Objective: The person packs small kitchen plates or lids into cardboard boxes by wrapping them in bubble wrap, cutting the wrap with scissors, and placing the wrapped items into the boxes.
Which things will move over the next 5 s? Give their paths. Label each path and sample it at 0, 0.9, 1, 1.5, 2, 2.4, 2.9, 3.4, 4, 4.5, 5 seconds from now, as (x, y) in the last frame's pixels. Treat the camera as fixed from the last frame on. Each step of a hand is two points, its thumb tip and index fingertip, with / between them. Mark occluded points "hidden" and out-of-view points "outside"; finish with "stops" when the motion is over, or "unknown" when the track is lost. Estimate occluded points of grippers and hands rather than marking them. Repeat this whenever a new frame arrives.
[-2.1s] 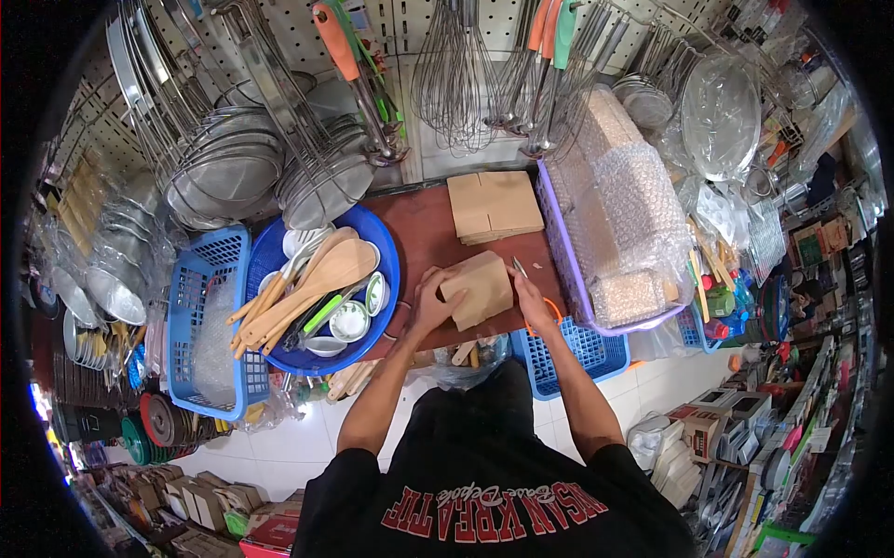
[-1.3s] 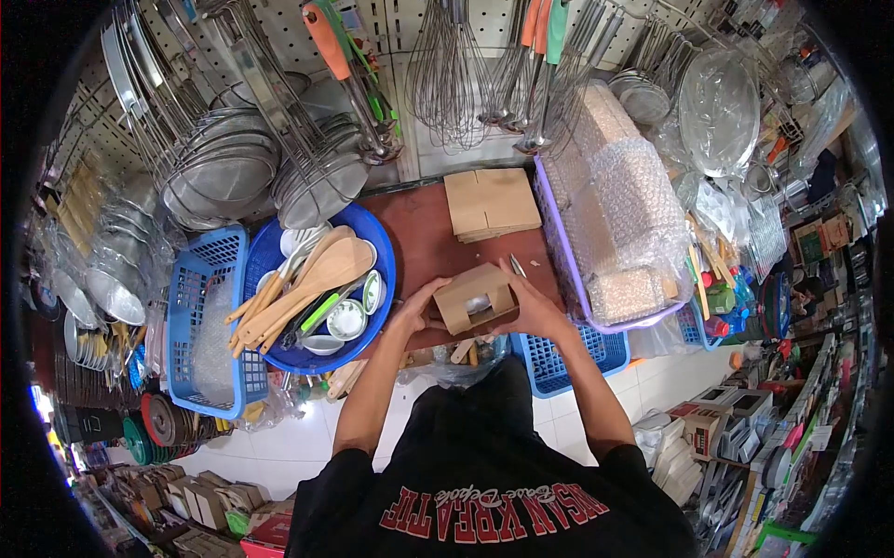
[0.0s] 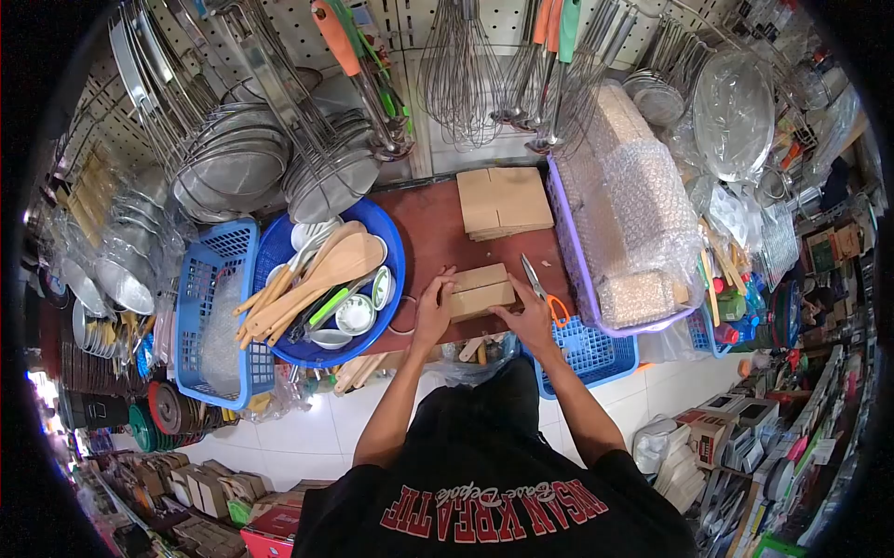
small brown cardboard box: (478, 292) (471, 296) (473, 297) (459, 297) (448, 325) (449, 340) (466, 382) (466, 442) (371, 454) (267, 418) (266, 387)
left hand: (449, 284)/(455, 280) (446, 294)/(439, 267) (445, 294)/(440, 268) (447, 342)/(424, 330) (440, 337)/(425, 337) (442, 353)/(433, 342) (455, 392)/(434, 360) (456, 450)/(433, 415) (362, 469)/(328, 435) (221, 418)/(219, 402) (219, 349)/(210, 345)
right hand: (493, 309)/(511, 275) (459, 302)/(463, 272) (457, 298)/(454, 271) (445, 277)/(446, 255) (449, 302)/(464, 291) (460, 323)/(468, 304) (481, 382)/(484, 334) (483, 444)/(477, 403) (382, 454)/(375, 416) (270, 419)/(270, 383) (267, 391)/(280, 355)

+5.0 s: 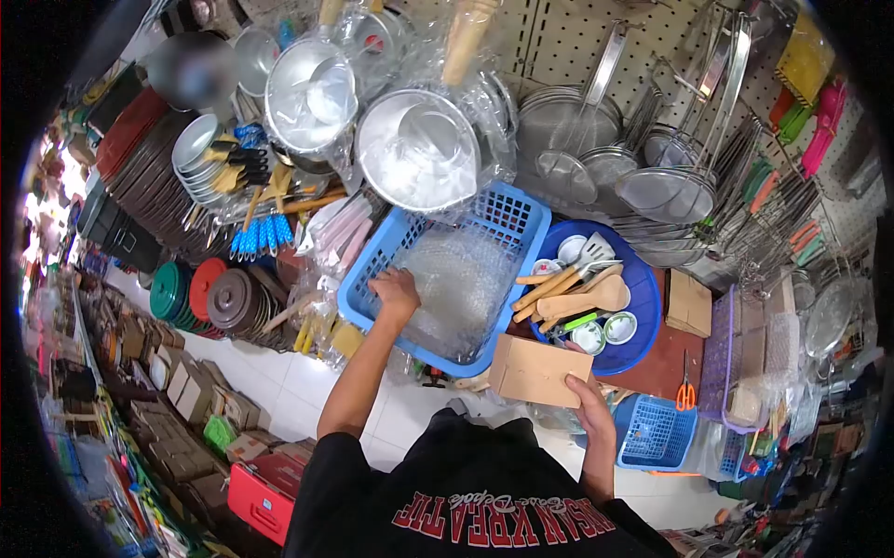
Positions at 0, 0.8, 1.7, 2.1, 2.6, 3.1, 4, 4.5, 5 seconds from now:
small brown cardboard box: (541, 371) (566, 365) (703, 397) (706, 412) (697, 409) (694, 409) (676, 372) (672, 371) (661, 369)
clear bubble wrap sheet: (447, 282) (392, 259) (678, 350) (669, 334) (656, 338) (650, 337) (637, 337) (634, 333) (636, 327)
left hand: (415, 293)/(400, 282) (369, 277)/(373, 262) (689, 384)/(698, 366) (679, 367)/(688, 364) (659, 382)/(660, 369) (653, 366)/(660, 338) (634, 353)/(647, 315) (638, 352)/(648, 309) (635, 340)/(649, 307)
right hand: (567, 377)/(567, 347) (593, 374)/(592, 349) (721, 411)/(711, 398) (721, 425)/(711, 416) (713, 418)/(702, 409) (710, 418)/(701, 408) (691, 371)/(686, 352) (688, 370)/(682, 350) (677, 366)/(667, 347)

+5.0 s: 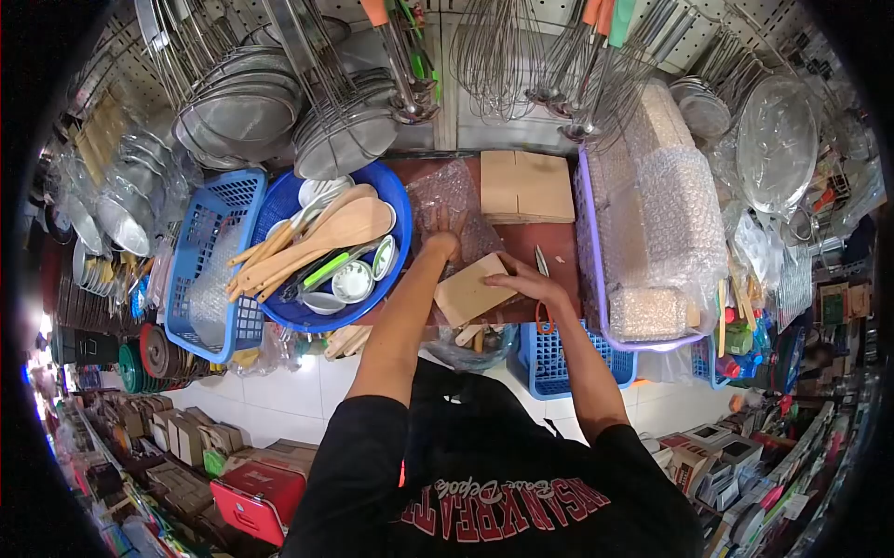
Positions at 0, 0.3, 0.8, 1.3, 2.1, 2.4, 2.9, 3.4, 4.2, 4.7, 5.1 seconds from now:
left hand: (448, 258)/(462, 211) (449, 260)/(465, 211) (453, 265)/(463, 211) (475, 249)/(461, 211) (471, 328)/(467, 330) (469, 325)/(469, 330) (463, 328)/(465, 328) (466, 333)/(470, 340) (469, 339)/(473, 348) (470, 345)/(475, 349) (472, 324)/(479, 326)

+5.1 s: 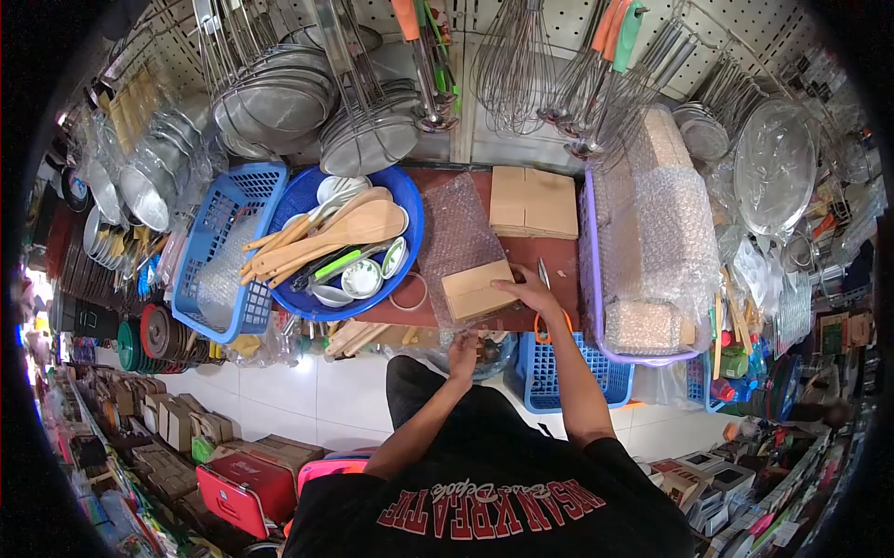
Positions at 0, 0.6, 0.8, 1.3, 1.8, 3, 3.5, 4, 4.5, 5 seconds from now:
left hand: (473, 329)/(479, 332) (466, 335)/(472, 329) (467, 339)/(468, 336) (467, 349)/(468, 345) (463, 342)/(458, 335) (462, 325)/(479, 299) (459, 322)/(476, 292) (469, 327)/(462, 291) (466, 318)/(459, 290) (473, 335)/(462, 300)
right hand: (493, 284)/(505, 267) (493, 284)/(504, 268) (493, 284)/(504, 269) (494, 284)/(505, 268) (494, 284)/(504, 269) (498, 314)/(496, 281) (503, 312)/(493, 281) (500, 310)/(492, 284) (499, 309)/(488, 283) (506, 329)/(488, 296)

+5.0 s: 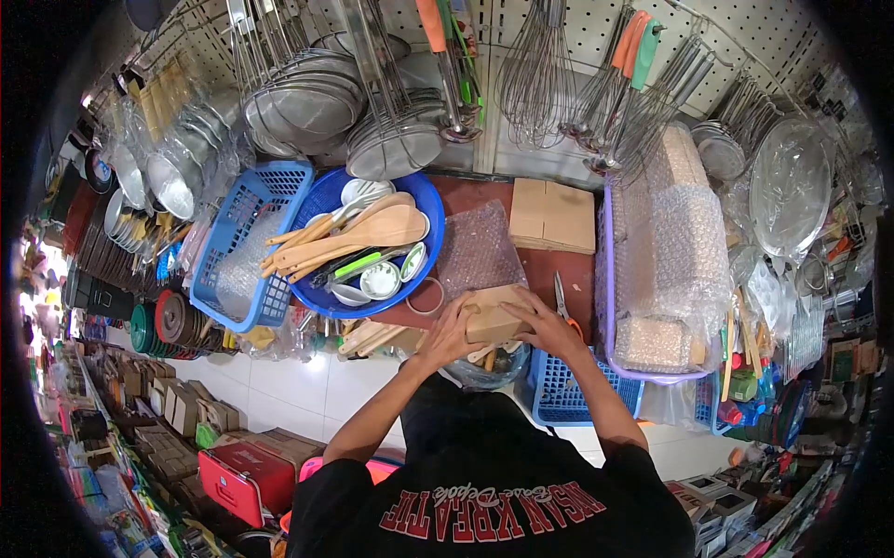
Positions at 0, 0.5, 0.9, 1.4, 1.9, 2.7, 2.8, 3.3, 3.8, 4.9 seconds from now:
small brown cardboard box: (494, 315) (493, 304) (495, 290) (489, 282) (488, 285) (498, 289) (499, 292) (496, 293) stops
clear bubble wrap sheet: (482, 266) (484, 263) (484, 261) (484, 260) (486, 266) (492, 280) (493, 284) (493, 288) (495, 294) (494, 298)
left hand: (485, 343)/(477, 308) (485, 330)/(474, 291) (483, 308)/(476, 270) (502, 336)/(507, 305) (496, 326)/(508, 297) (495, 314)/(514, 273) (496, 318)/(514, 278) (502, 322)/(508, 278) (496, 322)/(508, 281) (494, 324)/(503, 288)
right hand: (519, 339)/(503, 305) (516, 325)/(498, 284) (516, 309)/(497, 274) (514, 302)/(497, 284) (512, 295)/(496, 286) (509, 259)/(503, 252) (507, 262)/(499, 249) (509, 258)/(505, 256) (513, 268)/(503, 264) (508, 278)/(510, 275)

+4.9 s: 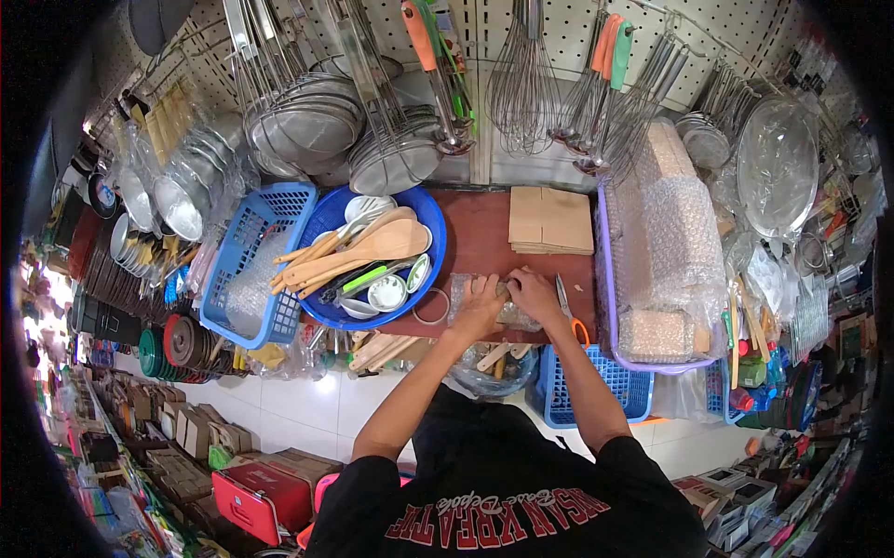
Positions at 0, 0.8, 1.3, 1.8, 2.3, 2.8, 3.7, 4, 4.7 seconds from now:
small brown cardboard box: (500, 304) (502, 305) (486, 299) (473, 343) (484, 403) (576, 419) (758, 293) (750, 260) (721, 240)
clear bubble wrap sheet: (499, 303) (502, 305) (486, 299) (475, 346) (484, 403) (576, 419) (756, 294) (749, 262) (722, 239)
left hand: (500, 328)/(506, 292) (505, 328)/(509, 279) (494, 340)/(462, 310) (478, 374)/(460, 346) (480, 432)/(471, 396) (565, 448)/(553, 399) (740, 362)/(741, 324) (743, 335)/(733, 290) (732, 333)/(721, 291)
right hand: (510, 282)/(512, 279) (510, 332)/(513, 282) (501, 307)/(516, 293) (495, 362)/(504, 346) (526, 434)/(533, 392) (601, 459)/(613, 412) (781, 318)/(761, 300) (772, 271)/(748, 259) (747, 249)/(719, 241)

